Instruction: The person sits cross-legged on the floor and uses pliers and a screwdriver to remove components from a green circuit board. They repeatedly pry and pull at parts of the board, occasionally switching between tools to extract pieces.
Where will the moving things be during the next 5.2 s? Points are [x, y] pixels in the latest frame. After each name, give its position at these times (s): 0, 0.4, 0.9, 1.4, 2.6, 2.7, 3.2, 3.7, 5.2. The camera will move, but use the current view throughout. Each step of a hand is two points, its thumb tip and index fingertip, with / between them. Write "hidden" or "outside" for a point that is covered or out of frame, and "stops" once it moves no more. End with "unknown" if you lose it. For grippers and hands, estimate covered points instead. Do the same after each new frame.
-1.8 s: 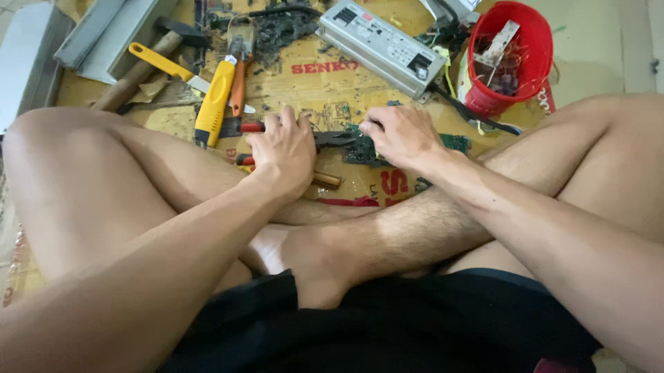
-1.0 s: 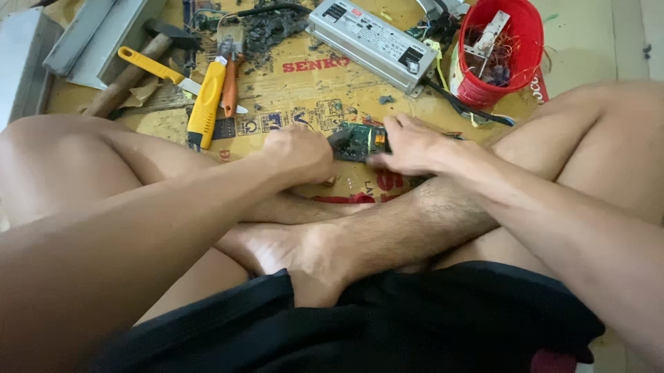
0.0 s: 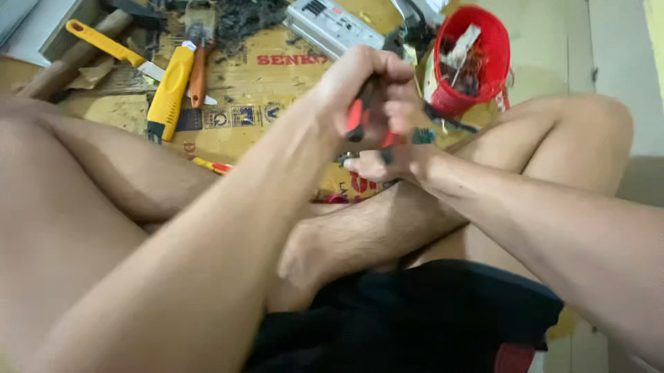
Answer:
red and black pliers: [376, 102] [298, 140] [218, 97] [227, 115] stops
green circuit board: [399, 140] [387, 145] stops
small dark electronic component: hidden [388, 94] [358, 115] [324, 140] [323, 138] [321, 134] [317, 145] [313, 146] [312, 142]
left hand: [411, 83]/[389, 88] [319, 148]/[307, 154] [250, 106]/[226, 89] [292, 175]/[301, 175] [317, 128]/[320, 149] [315, 132]/[322, 143] [310, 144]/[316, 150] [307, 150]/[312, 157] [305, 138]/[310, 148]
right hand: [347, 164]/[365, 149] [372, 112]/[375, 97] [351, 125]/[352, 122] [329, 144]/[326, 148] [324, 129]/[327, 130] [321, 132]/[324, 129] [320, 149]/[319, 145] [316, 155]/[324, 154] [314, 133]/[314, 142]

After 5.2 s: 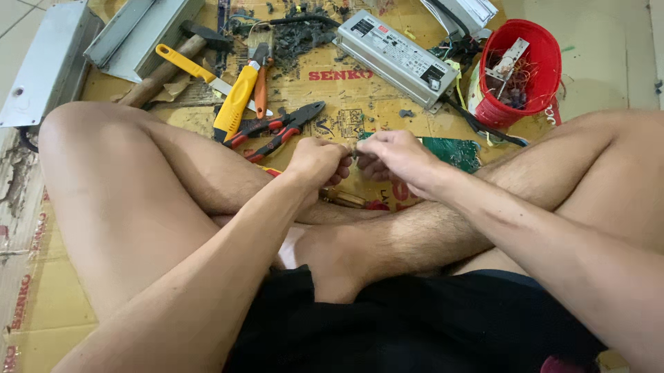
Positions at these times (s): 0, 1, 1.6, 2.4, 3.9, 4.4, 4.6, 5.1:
left hand: [347, 149]/[351, 158] [353, 147]/[356, 148] [343, 140]/[344, 146] [355, 147]/[358, 148] [346, 133]/[349, 156] [347, 145]/[345, 145] [292, 129]/[285, 108] [278, 124]/[277, 109]
right hand: [356, 144]/[355, 152] [364, 145]/[359, 152] [358, 145]/[351, 134] [365, 147]/[368, 150] [502, 58]/[502, 52] [394, 129]/[389, 119] [357, 164]/[354, 123] [360, 167]/[367, 138]

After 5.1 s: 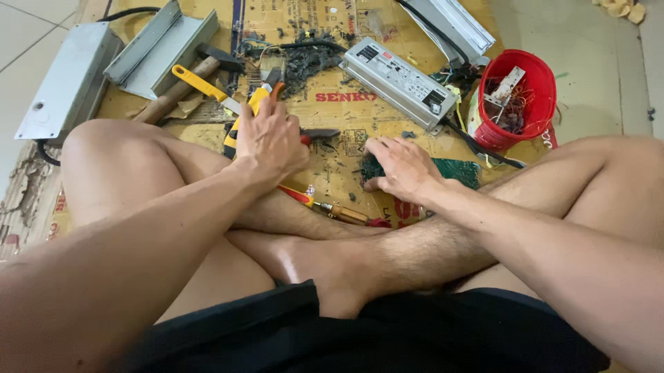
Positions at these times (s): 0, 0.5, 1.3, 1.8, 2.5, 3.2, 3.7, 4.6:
red and black pliers: [297, 137] [303, 154] [312, 153] [319, 157] [331, 159] [346, 188] [338, 170] [323, 153]
left hand: [289, 143]/[287, 129] [294, 153]/[297, 152] [302, 157]/[303, 143] [306, 163]/[311, 148] [321, 155]/[316, 153] [363, 179]/[365, 192] [341, 175]/[335, 181] [319, 163]/[311, 160]
right hand: [365, 185]/[372, 157] [368, 184]/[362, 161] [393, 194]/[392, 172] [400, 174]/[393, 162] [400, 187]/[395, 171] [395, 187]/[395, 169] [395, 182]/[394, 168] [386, 168]/[389, 156]

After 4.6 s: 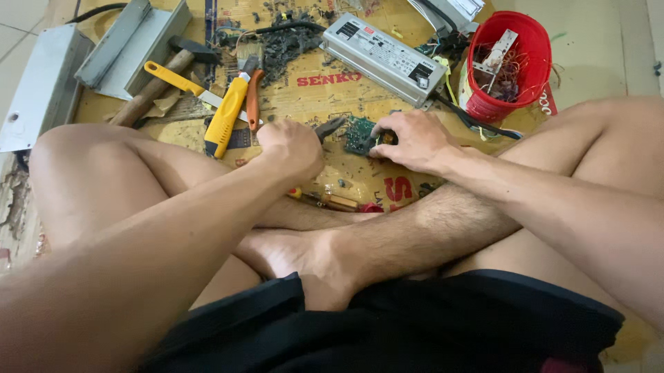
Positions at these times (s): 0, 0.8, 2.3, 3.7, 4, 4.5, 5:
red and black pliers: [307, 139] [310, 136] [320, 157] [316, 126] [313, 131] [293, 156] [291, 131]
left hand: [304, 150]/[296, 147] [312, 142]/[296, 140] [347, 152]/[341, 156] [312, 134]/[307, 137] [304, 136]/[295, 134] [283, 150]/[284, 148] [284, 131]/[285, 123]
right hand: [371, 149]/[375, 136] [368, 145]/[372, 134] [365, 155]/[371, 138] [370, 156]/[376, 137] [366, 153]/[374, 137] [350, 134]/[368, 126] [350, 120]/[366, 130]

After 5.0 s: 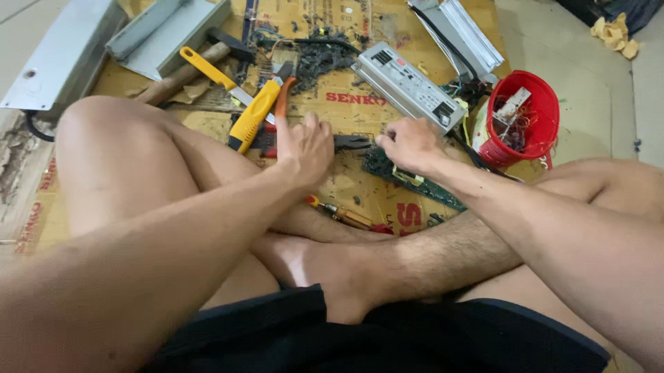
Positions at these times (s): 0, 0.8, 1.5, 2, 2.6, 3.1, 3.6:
red and black pliers: [322, 143] [336, 127] [344, 167] [369, 185] [390, 179] [355, 140] [346, 147]
green circuit board: [413, 178] [418, 174] [438, 166] [439, 161] [441, 160] [440, 169] [443, 165]
left hand: [317, 142]/[316, 134] [333, 143]/[336, 118] [365, 173]/[360, 174] [402, 163]/[395, 173] [409, 159]/[401, 171] [353, 151]/[350, 133] [344, 153]/[333, 144]
right hand: [376, 142]/[389, 154] [384, 130]/[385, 137] [381, 187]/[420, 141] [389, 179]/[421, 139] [391, 177]/[421, 139] [387, 193]/[419, 146] [386, 192]/[420, 143]

